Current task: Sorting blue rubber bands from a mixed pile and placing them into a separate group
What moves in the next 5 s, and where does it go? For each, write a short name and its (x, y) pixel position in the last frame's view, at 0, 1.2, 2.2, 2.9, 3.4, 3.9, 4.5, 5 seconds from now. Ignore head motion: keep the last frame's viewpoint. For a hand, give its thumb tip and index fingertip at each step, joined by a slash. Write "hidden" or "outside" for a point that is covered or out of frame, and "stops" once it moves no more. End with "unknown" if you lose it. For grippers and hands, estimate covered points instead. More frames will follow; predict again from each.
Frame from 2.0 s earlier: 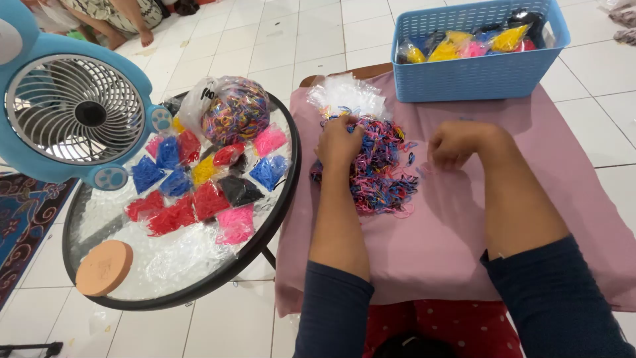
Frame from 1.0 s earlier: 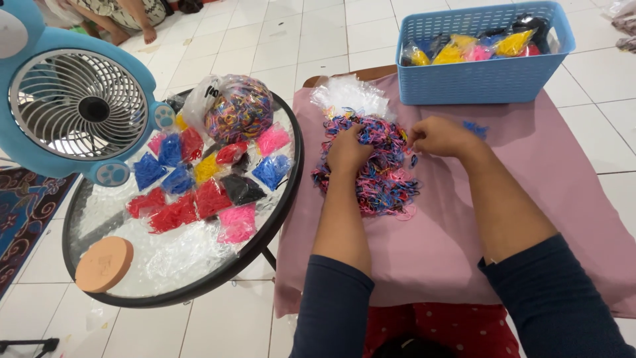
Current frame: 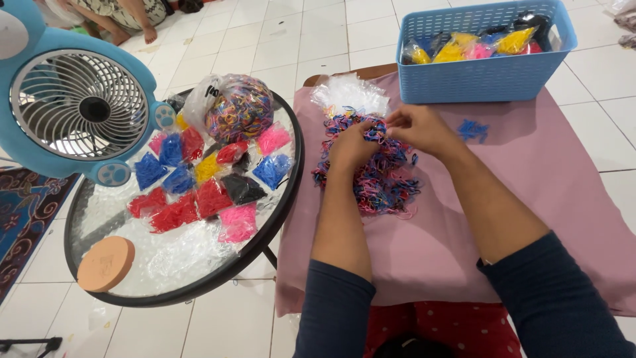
left hand: (381, 146)/(376, 129) (379, 150)/(373, 134) (382, 146)/(376, 132) (379, 154)/(369, 134) (377, 154)/(369, 135) (353, 101)/(352, 98) (336, 115)/(336, 116) (364, 124)/(354, 126)
right hand: (385, 135)/(384, 123) (474, 123)/(462, 118) (374, 144)/(376, 136) (465, 127)/(463, 128) (455, 129)/(447, 129) (329, 181)/(325, 175) (352, 169)/(350, 153) (372, 166)/(373, 140)

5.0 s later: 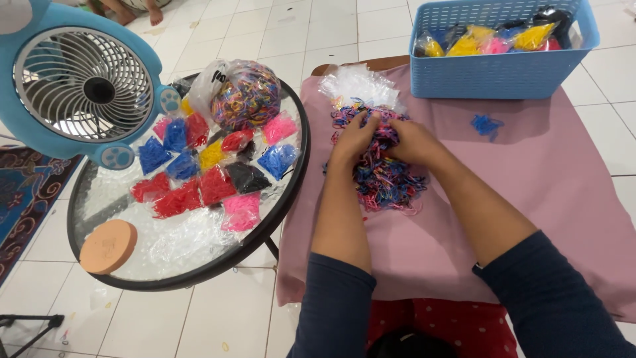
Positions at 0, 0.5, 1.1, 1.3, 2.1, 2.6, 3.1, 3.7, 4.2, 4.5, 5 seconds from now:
left hand: (378, 112)/(366, 115) (377, 131)/(375, 111) (386, 131)/(387, 114) (390, 129)/(389, 115) (388, 129)/(388, 122) (388, 127)/(386, 122) (380, 116)/(383, 113) (385, 127)/(389, 124) (385, 128)/(388, 127) (384, 125)/(385, 118) (381, 122)/(379, 112)
right hand: (383, 156)/(385, 130) (392, 157)/(381, 134) (386, 127)/(382, 118) (390, 121)/(387, 117) (398, 112)/(394, 110) (394, 116)/(393, 113) (390, 130)/(385, 124) (386, 119)/(387, 113) (453, 120)/(455, 118) (474, 126)/(466, 124) (424, 143)/(425, 138)

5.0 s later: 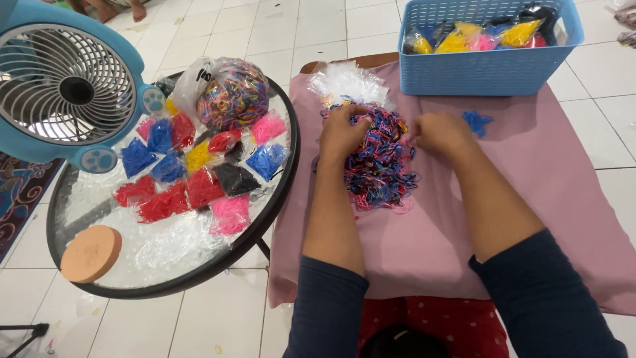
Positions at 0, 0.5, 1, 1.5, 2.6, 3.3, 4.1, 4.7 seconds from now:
left hand: (370, 122)/(368, 112) (359, 117)/(358, 112) (359, 118)/(362, 111) (382, 128)/(371, 110) (375, 142)/(379, 123) (376, 140)/(379, 124) (378, 140)/(380, 124) (381, 143)/(383, 125)
right hand: (414, 141)/(414, 137) (375, 142)/(373, 134) (379, 128)/(377, 124) (474, 118)/(465, 114) (397, 126)/(397, 122) (383, 117)/(382, 111) (392, 114)/(385, 109) (382, 118)/(384, 114)

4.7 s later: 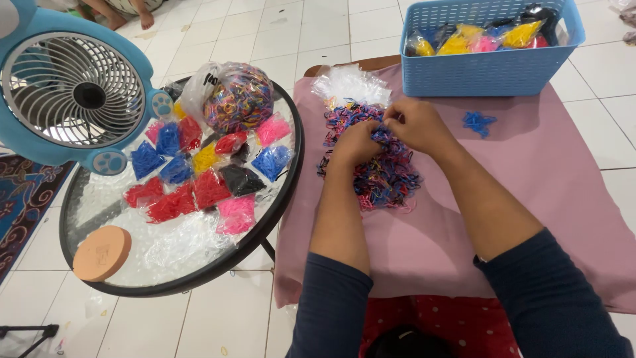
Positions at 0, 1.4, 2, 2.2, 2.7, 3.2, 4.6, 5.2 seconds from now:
left hand: (384, 148)/(385, 129) (382, 147)/(385, 129) (383, 146)/(383, 129) (383, 147)/(383, 129) (372, 142)/(375, 126) (377, 141)/(380, 119) (386, 135)/(385, 116) (381, 130)/(379, 115)
right hand: (384, 123)/(386, 119) (381, 130)/(380, 124) (385, 128)/(385, 126) (386, 126)/(385, 125) (470, 123)/(467, 124) (457, 115)/(452, 116) (385, 131)/(380, 120) (394, 119)/(391, 114)

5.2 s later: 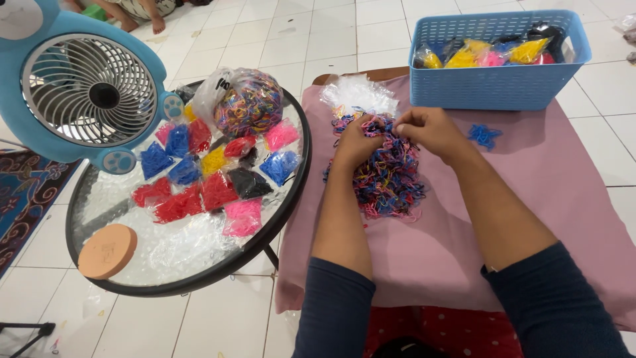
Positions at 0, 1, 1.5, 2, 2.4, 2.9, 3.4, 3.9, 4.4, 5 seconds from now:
left hand: (384, 140)/(383, 125) (391, 147)/(369, 117) (378, 152)/(364, 132) (377, 144)/(373, 129) (378, 144)/(375, 130) (378, 143)/(375, 130) (381, 147)/(381, 136) stops
right hand: (397, 129)/(394, 124) (457, 127)/(447, 125) (429, 132)/(422, 132) (392, 137)/(385, 127) (391, 133)/(387, 123) (399, 127)/(391, 123) (375, 134)/(378, 130) (404, 121)/(405, 119) (467, 131)/(462, 128) (386, 136)/(385, 131)

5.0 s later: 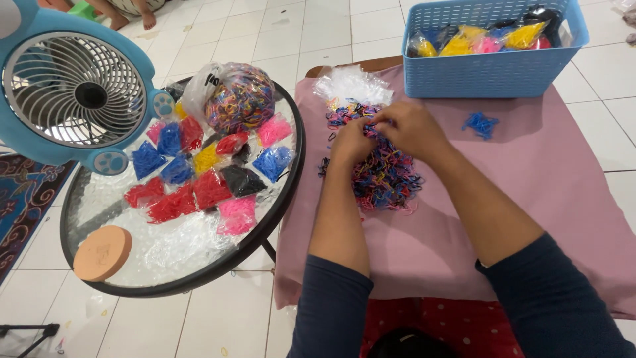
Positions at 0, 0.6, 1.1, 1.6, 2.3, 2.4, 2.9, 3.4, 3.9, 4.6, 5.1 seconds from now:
right hand: (378, 126)/(376, 122) (369, 134)/(372, 129) (396, 125)/(394, 121) (386, 130)/(388, 123) (457, 119)/(451, 117) (444, 132)/(437, 129) (388, 134)/(384, 125) (391, 128)/(390, 124) (455, 117)/(447, 115) (382, 138)/(382, 132) (464, 116)/(459, 112)

